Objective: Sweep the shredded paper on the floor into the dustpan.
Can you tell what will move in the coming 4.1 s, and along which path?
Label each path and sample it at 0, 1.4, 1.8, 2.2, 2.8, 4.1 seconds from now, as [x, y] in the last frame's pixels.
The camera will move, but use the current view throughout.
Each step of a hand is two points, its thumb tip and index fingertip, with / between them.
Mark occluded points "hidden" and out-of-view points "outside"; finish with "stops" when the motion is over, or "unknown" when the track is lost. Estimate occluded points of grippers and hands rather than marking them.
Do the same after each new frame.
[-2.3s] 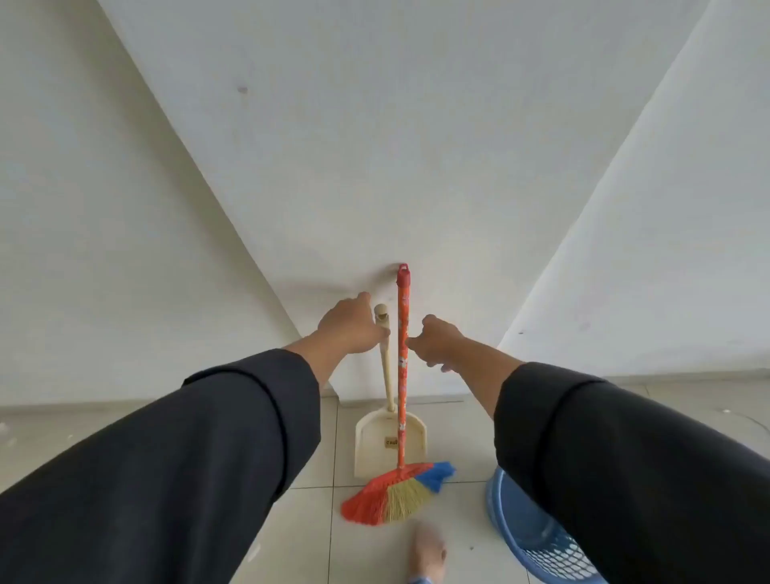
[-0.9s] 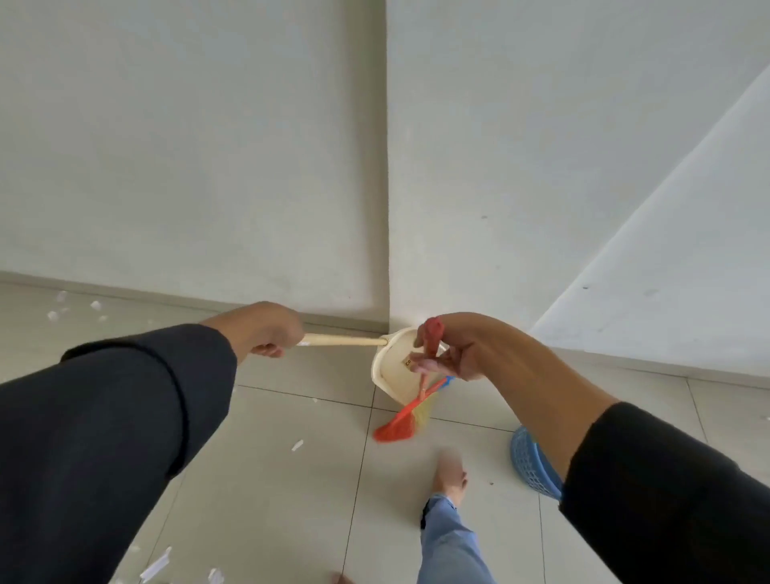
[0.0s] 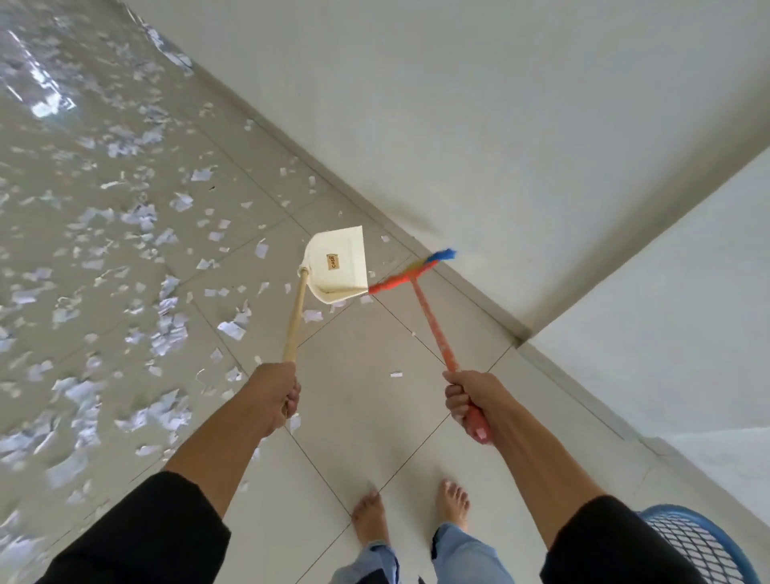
orange broom with multicolored bristles: [431, 319] [416, 387] [416, 327] [330, 318] [378, 244] [308, 249]
cream long-handled dustpan: [330, 267] [277, 355] [216, 355] [194, 298] [230, 239] [194, 289]
left hand: [290, 373]/[298, 381] [289, 480]/[300, 473] [235, 469]/[243, 462] [197, 392]/[206, 385] [223, 324]/[229, 319] [227, 338]/[231, 333]
right hand: [444, 383]/[450, 383] [459, 417]/[463, 411] [445, 374]/[443, 381] [375, 348]/[372, 349] [399, 265]/[397, 267] [367, 253]/[369, 258]

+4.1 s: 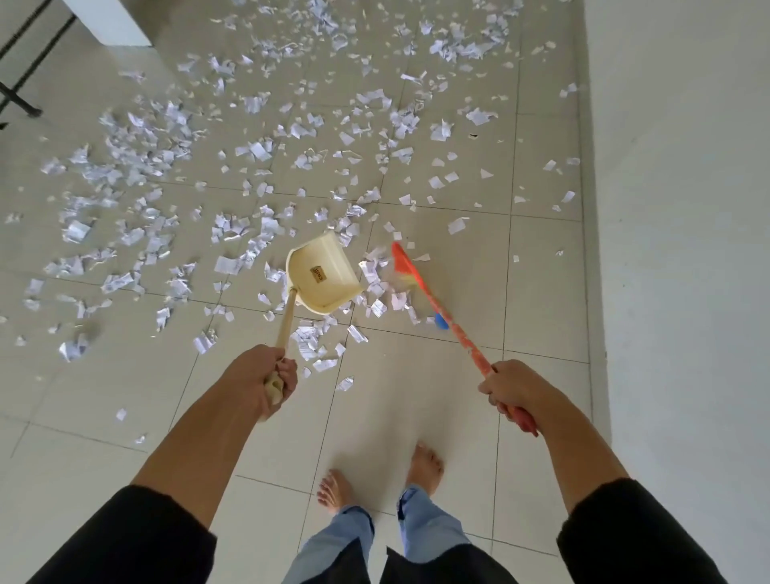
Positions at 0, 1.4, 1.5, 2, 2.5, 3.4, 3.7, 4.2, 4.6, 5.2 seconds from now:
orange broom with multicolored bristles: [448, 319] [163, 478] [158, 485] [114, 405] [99, 354] [184, 292] [185, 260] [270, 289] [292, 288] [296, 313]
cream long-handled dustpan: [318, 277] [6, 526] [1, 530] outside outside [56, 304] [79, 301] [141, 314] [177, 334] hidden
pile of shredded white paper: [383, 295] [222, 362] [229, 340] [229, 340] [177, 311] [188, 307] [188, 307] [236, 300] [261, 300] [251, 310]
left hand: [288, 357]/[292, 356] outside outside/[25, 583] outside/[3, 541] outside [37, 370]/[38, 371] [59, 360]/[59, 362] [106, 364]/[110, 362] [143, 356]/[145, 352] unknown
right hand: [493, 392]/[490, 397] [244, 519]/[233, 526] [236, 506]/[228, 510] [183, 419]/[175, 419] [140, 383]/[130, 381] [198, 310]/[201, 299] [215, 300]/[211, 296] [311, 321]/[309, 329] [322, 316]/[329, 318] [328, 360]/[334, 358]

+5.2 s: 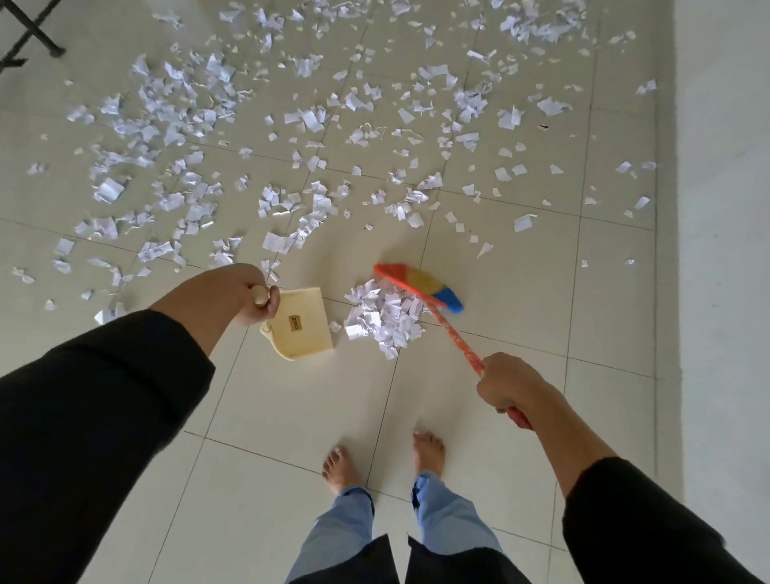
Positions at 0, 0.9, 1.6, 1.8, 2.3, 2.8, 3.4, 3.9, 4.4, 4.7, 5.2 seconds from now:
orange broom with multicolored bristles: [445, 323] [343, 352] [301, 317] [308, 297] [337, 320] [371, 318] [352, 346] [297, 365] [238, 415] [176, 440] [120, 449]
cream long-handled dustpan: hidden hidden hidden hidden hidden hidden [252, 379] [148, 418] [219, 386] [158, 417] [118, 427]
pile of shredded white paper: [385, 313] [287, 320] [224, 323] [235, 328] [284, 352] [293, 352] [293, 352] [258, 365] [226, 383] [200, 398] [191, 389]
right hand: [495, 381]/[490, 377] [374, 444]/[369, 437] [346, 391]/[343, 393] [345, 349]/[345, 353] [393, 355]/[395, 359] [436, 366]/[428, 367] [392, 408]/[385, 411] [354, 431]/[353, 422] [287, 472]/[281, 470] [227, 498]/[221, 499] [191, 484]/[179, 491]

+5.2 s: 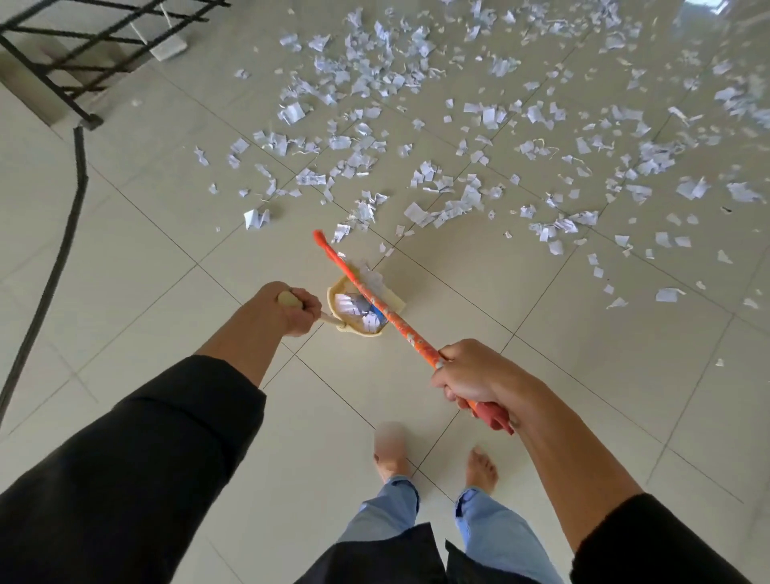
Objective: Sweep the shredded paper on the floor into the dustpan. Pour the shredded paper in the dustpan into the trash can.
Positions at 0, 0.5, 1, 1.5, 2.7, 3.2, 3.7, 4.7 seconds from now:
orange broom with multicolored bristles: [397, 323] [426, 228] [391, 261] [311, 477] outside outside outside outside
cream long-handled dustpan: [353, 307] [341, 264] [310, 342] outside hidden outside outside outside
pile of shredded white paper: [359, 306] [336, 251] [281, 314] outside hidden outside outside hidden
left hand: [302, 301]/[298, 294] [310, 308]/[295, 305] [304, 426]/[301, 442] outside outside outside outside outside
right hand: [442, 379]/[443, 379] [463, 283]/[457, 282] [442, 290]/[439, 298] [393, 458]/[388, 472] outside outside outside outside

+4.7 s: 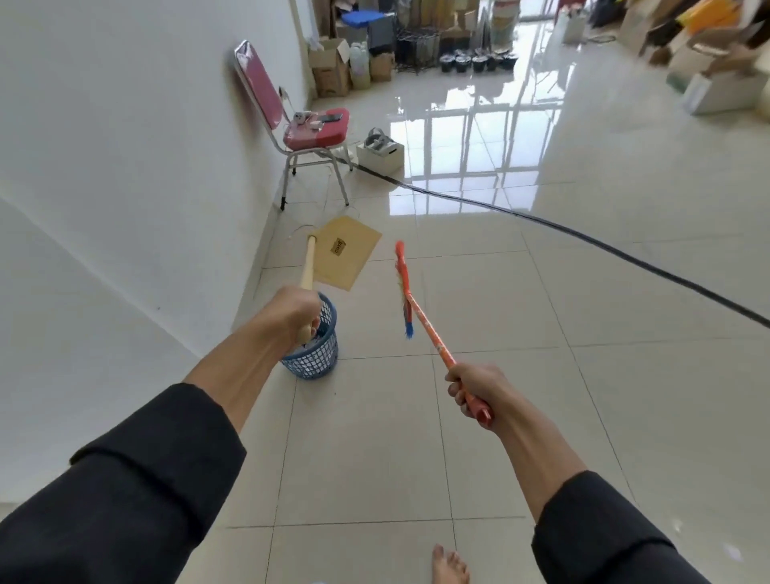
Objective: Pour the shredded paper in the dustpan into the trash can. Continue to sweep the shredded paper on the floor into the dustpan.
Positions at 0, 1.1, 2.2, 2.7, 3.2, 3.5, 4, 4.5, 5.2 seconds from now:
orange broom with multicolored bristles: [426, 325] outside outside outside outside outside hidden hidden hidden
cream long-handled dustpan: [338, 253] outside outside outside outside outside outside outside outside
left hand: [308, 307]/[315, 314] outside outside outside outside outside outside outside outside
right hand: [453, 384]/[447, 382] outside outside outside outside outside unknown

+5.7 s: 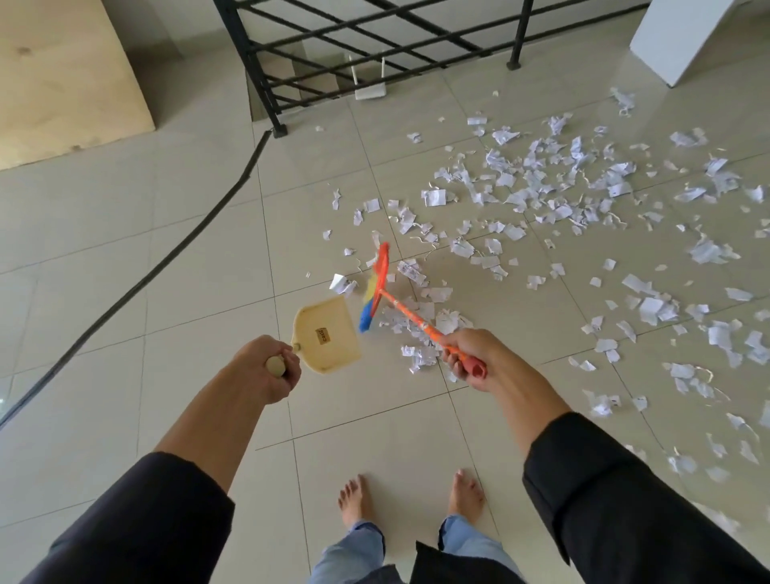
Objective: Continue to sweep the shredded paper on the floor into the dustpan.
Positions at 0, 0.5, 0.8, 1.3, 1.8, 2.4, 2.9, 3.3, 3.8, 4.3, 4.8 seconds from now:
orange broom with multicolored bristles: [411, 317] [405, 319] [419, 338] [440, 347] [527, 372] [537, 405] [503, 401] [503, 434] [472, 444] [365, 431] [341, 425]
cream long-handled dustpan: [322, 336] [306, 329] [312, 326] [334, 335] [348, 359] [369, 354] [355, 359] [342, 364] [319, 373] [317, 375] [306, 378]
pile of shredded white paper: [427, 328] [427, 328] [411, 354] [419, 364] [442, 371] [442, 371] [445, 375] [427, 375] [427, 375] [347, 377] [335, 373]
left hand: [293, 355]/[292, 351] [278, 344]/[275, 339] [282, 338]/[283, 333] [307, 342]/[308, 336] [333, 339]/[332, 332] [351, 414]/[349, 417] unknown
right hand: [435, 341]/[437, 346] [420, 352]/[415, 346] [430, 358]/[426, 344] [448, 365]/[456, 345] [554, 440]/[550, 445] [576, 480]/[570, 485] [559, 489]/[549, 482] [524, 504]/[523, 512] [479, 517]/[476, 524] [390, 513]/[389, 509] [359, 499]/[357, 500]

